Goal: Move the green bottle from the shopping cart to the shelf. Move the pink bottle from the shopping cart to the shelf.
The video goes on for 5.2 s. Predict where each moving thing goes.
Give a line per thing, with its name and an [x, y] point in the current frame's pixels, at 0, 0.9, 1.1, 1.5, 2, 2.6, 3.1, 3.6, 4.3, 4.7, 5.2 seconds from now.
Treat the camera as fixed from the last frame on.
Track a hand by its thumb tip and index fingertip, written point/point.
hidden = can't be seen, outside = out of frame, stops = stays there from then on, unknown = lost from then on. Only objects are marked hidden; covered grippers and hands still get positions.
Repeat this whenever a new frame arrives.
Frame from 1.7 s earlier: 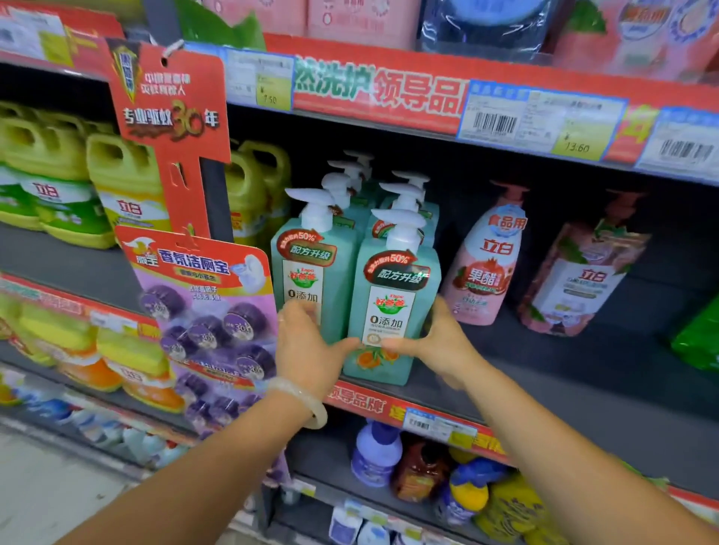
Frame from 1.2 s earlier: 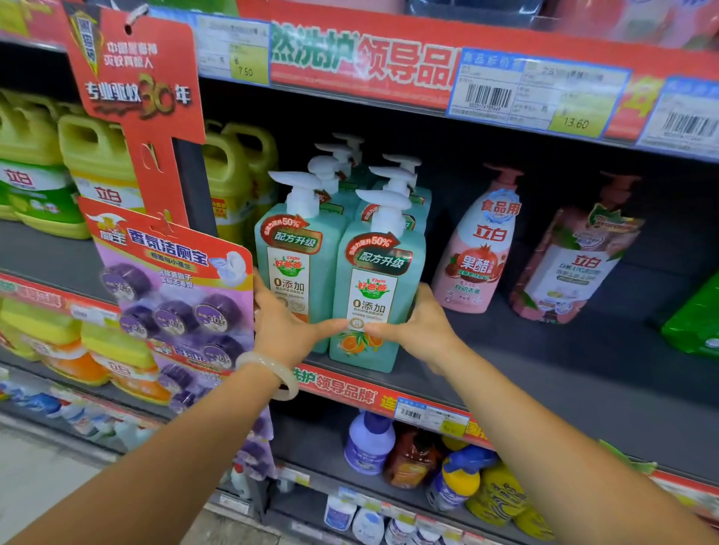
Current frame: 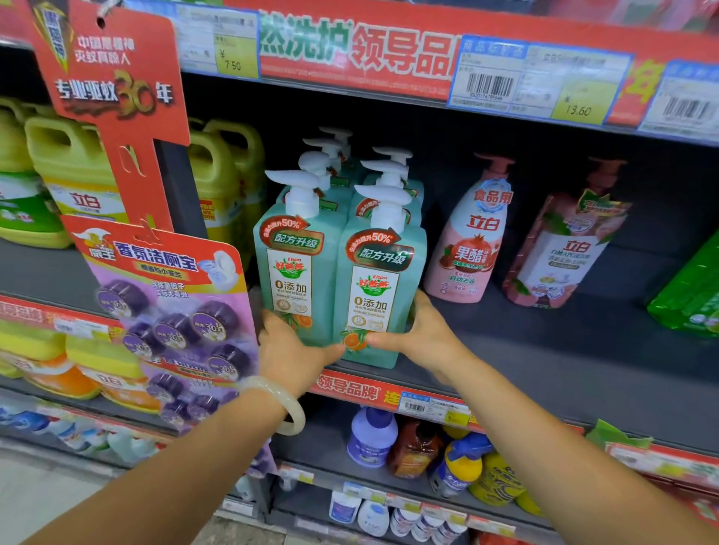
pink pomegranate pump bottle: hidden hidden outside outside outside outside outside outside outside outside [716, 397]
left hand: [344, 350]/[288, 307] outside/[672, 484] outside unknown
right hand: [365, 340]/[388, 294] outside/[706, 521] outside unknown

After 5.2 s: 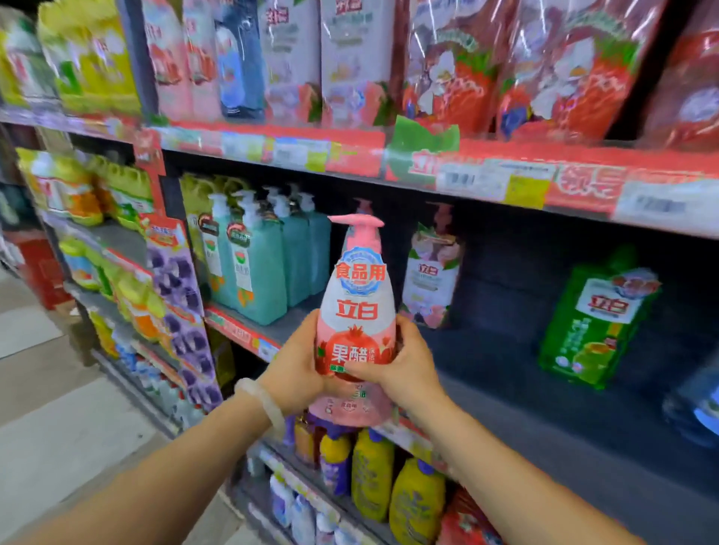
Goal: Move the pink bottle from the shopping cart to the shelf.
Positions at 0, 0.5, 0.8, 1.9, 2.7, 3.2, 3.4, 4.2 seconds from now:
pink pomegranate pump bottle: [356, 331] [339, 280] [342, 276] [348, 275] hidden hidden hidden hidden
left hand: [348, 393]/[346, 322] [322, 318]/[327, 273] [328, 308]/[333, 264] [321, 323]/[323, 315] outside unknown
right hand: [343, 369]/[378, 319] [317, 302]/[353, 280] [321, 296]/[356, 273] [333, 319]/[365, 299] outside unknown

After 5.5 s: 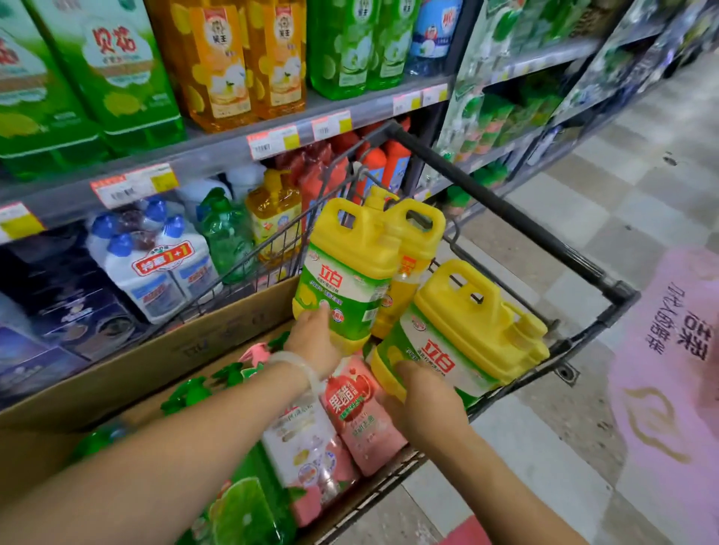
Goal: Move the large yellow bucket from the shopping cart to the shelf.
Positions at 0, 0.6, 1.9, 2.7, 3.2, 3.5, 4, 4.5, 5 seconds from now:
yellow jug with green label: [455, 343] [451, 349] outside hidden hidden hidden hidden hidden hidden
left hand: [338, 339]/[331, 308] [411, 367]/[392, 306] outside unknown
right hand: [375, 387]/[391, 365] [433, 299]/[467, 277] outside unknown

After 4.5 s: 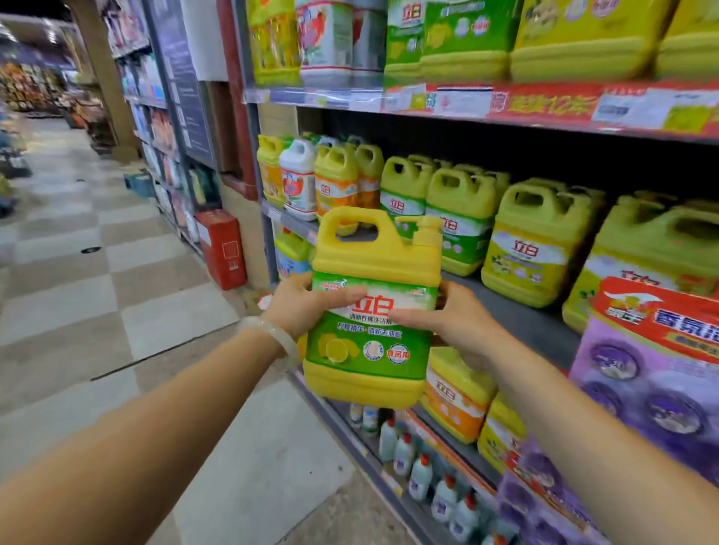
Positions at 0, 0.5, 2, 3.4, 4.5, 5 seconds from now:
yellow jug with green label: [371, 309] [353, 214] [375, 198] hidden hidden hidden
left hand: [362, 296]/[353, 286] [347, 222]/[348, 215] [373, 210]/[378, 199] unknown
right hand: [386, 317]/[399, 288] [363, 236]/[384, 218] [384, 221]/[413, 209] unknown

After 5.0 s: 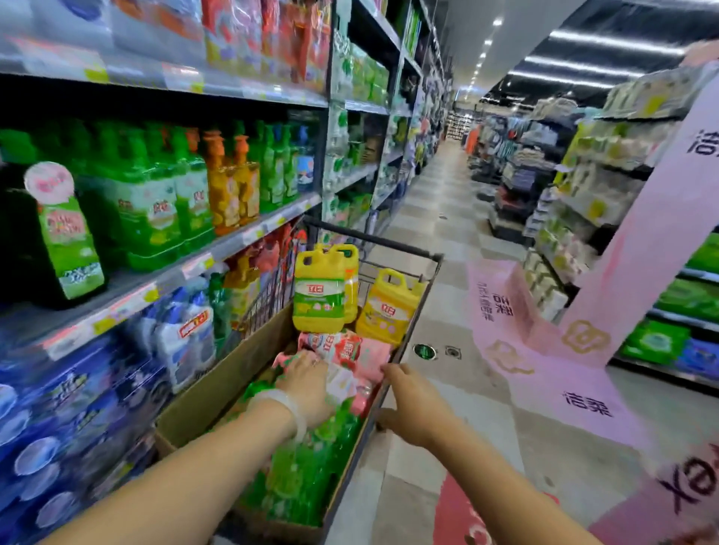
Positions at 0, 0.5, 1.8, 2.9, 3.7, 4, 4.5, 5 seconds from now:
yellow jug with green label: [319, 290] [323, 286] [201, 368] hidden hidden hidden hidden hidden
left hand: [333, 401]/[324, 360] [320, 327]/[295, 310] [232, 405]/[192, 380] unknown
right hand: [374, 409]/[379, 365] [339, 313]/[344, 285] [244, 377]/[238, 333] unknown

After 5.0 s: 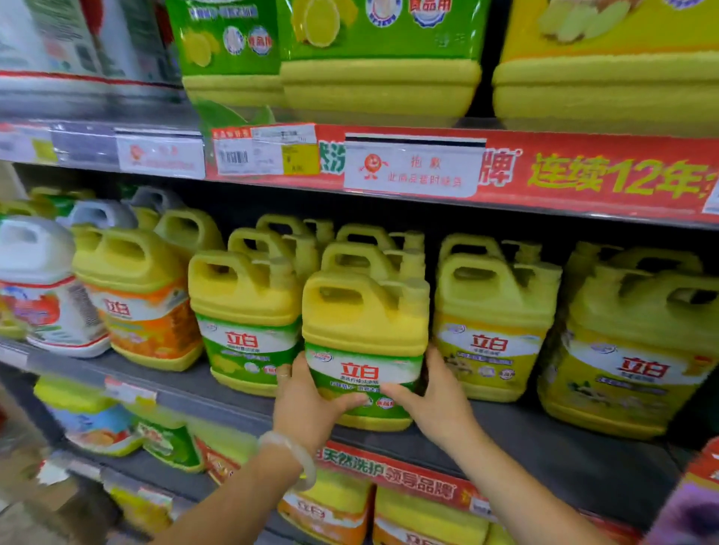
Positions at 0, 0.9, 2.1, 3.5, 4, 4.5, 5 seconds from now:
left hand: [367, 394]/[315, 349] [354, 422]/[323, 391] unknown
right hand: [377, 381]/[400, 336] [381, 411]/[426, 365] unknown

